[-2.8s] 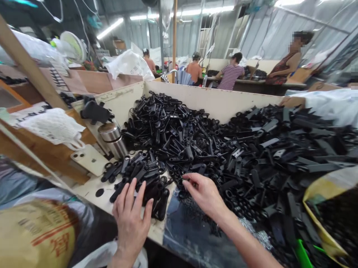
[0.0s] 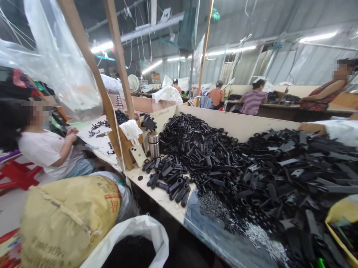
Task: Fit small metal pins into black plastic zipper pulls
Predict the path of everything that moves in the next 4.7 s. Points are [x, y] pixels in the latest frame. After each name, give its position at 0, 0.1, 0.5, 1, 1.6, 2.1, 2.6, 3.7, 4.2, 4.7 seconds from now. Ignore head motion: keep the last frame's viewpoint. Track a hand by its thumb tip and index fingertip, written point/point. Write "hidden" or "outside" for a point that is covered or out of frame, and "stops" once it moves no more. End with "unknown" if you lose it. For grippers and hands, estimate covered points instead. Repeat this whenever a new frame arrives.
black plastic zipper pull with ring end: hidden hidden hidden outside outside outside [227, 254] hidden hidden [226, 217]

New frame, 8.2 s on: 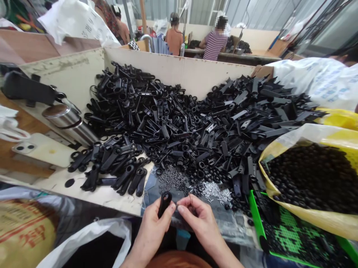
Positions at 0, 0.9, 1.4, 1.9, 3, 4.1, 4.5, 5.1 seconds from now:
black plastic zipper pull with ring end: [164, 204] [153, 201] [157, 204] [162, 207] [172, 205] [179, 218] [179, 212] [175, 215]
left hand: [175, 203]/[173, 211] [168, 194]/[165, 202] unknown
right hand: [180, 205]/[178, 209] [195, 200]/[191, 204] unknown

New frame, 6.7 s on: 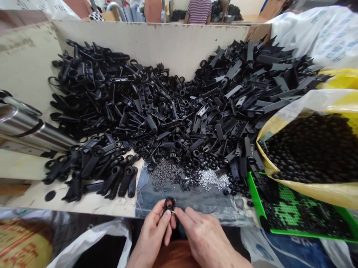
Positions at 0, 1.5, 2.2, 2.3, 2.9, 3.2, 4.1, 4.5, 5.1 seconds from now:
black plastic zipper pull with ring end: [168, 209] [169, 211] [171, 204] [171, 203] [168, 196] [167, 196] [174, 197] [178, 207] [151, 198]
flat black plastic cover piece: hidden hidden [196, 144] [197, 145] [174, 199] [173, 197] [174, 200] [177, 210] [151, 197]
left hand: [172, 207]/[175, 207] [175, 216]/[174, 203] [172, 190]/[179, 185] [167, 190]/[176, 185] [169, 192]/[170, 182] [169, 192]/[169, 180] [180, 194]/[179, 180] [180, 217]/[174, 187] [140, 204]/[143, 200]
right hand: [188, 225]/[174, 213] [169, 224]/[171, 227] [206, 151]/[204, 151] [206, 150]/[203, 151] [183, 209]/[177, 203] [182, 211]/[176, 202] [184, 208]/[181, 201] [173, 205]/[180, 208] [157, 196]/[160, 188]

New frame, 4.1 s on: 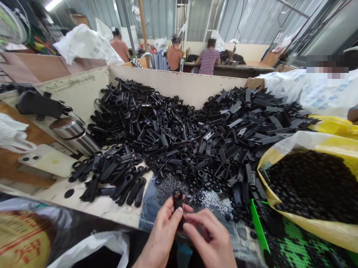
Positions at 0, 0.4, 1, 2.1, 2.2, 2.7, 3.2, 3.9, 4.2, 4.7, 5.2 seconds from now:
black plastic zipper pull with ring end: [178, 209] [182, 219] [158, 206] [168, 199] [159, 206] [145, 217] [173, 221] [177, 224] [176, 225] [180, 227] [170, 228]
flat black plastic cover piece: [179, 212] [181, 222] [158, 206] hidden hidden hidden hidden hidden hidden hidden hidden
left hand: [185, 206]/[184, 195] [184, 229]/[179, 200] [148, 210]/[151, 207] [168, 201]/[168, 186] [165, 202]/[163, 196] [153, 205]/[156, 199] [175, 211]/[181, 206] [183, 228]/[188, 216] [185, 223]/[189, 217] [184, 227]/[189, 217] [166, 234]/[170, 209]
right hand: [187, 221]/[185, 214] [178, 215]/[183, 221] [165, 205]/[166, 199] [174, 189]/[172, 198] [169, 189]/[166, 190] [161, 182]/[161, 180] [182, 210]/[172, 203] [189, 216]/[180, 214] [189, 220]/[181, 216] [190, 226]/[188, 212] [172, 220]/[170, 210]

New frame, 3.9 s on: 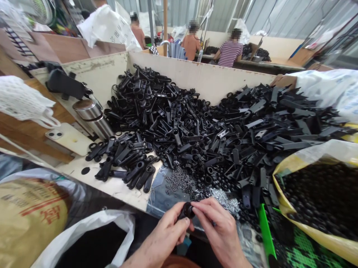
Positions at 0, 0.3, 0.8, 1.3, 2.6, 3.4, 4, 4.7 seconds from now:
black plastic zipper pull with ring end: [185, 214] [184, 215] [188, 217] [177, 216] [174, 222] [170, 230] [161, 214] [178, 215]
left hand: [191, 218]/[195, 208] [194, 214]/[197, 209] [192, 217]/[197, 210] [173, 220]/[177, 199] [180, 229]/[175, 218] [179, 231]/[178, 235] [170, 210]/[169, 214] [192, 217]/[185, 226]
right hand: [199, 208]/[189, 205] [198, 212]/[190, 207] [198, 218]/[197, 204] [182, 209]/[178, 200] [176, 220]/[171, 209] [179, 230]/[172, 214] [179, 193]/[176, 197] [195, 223]/[190, 225]

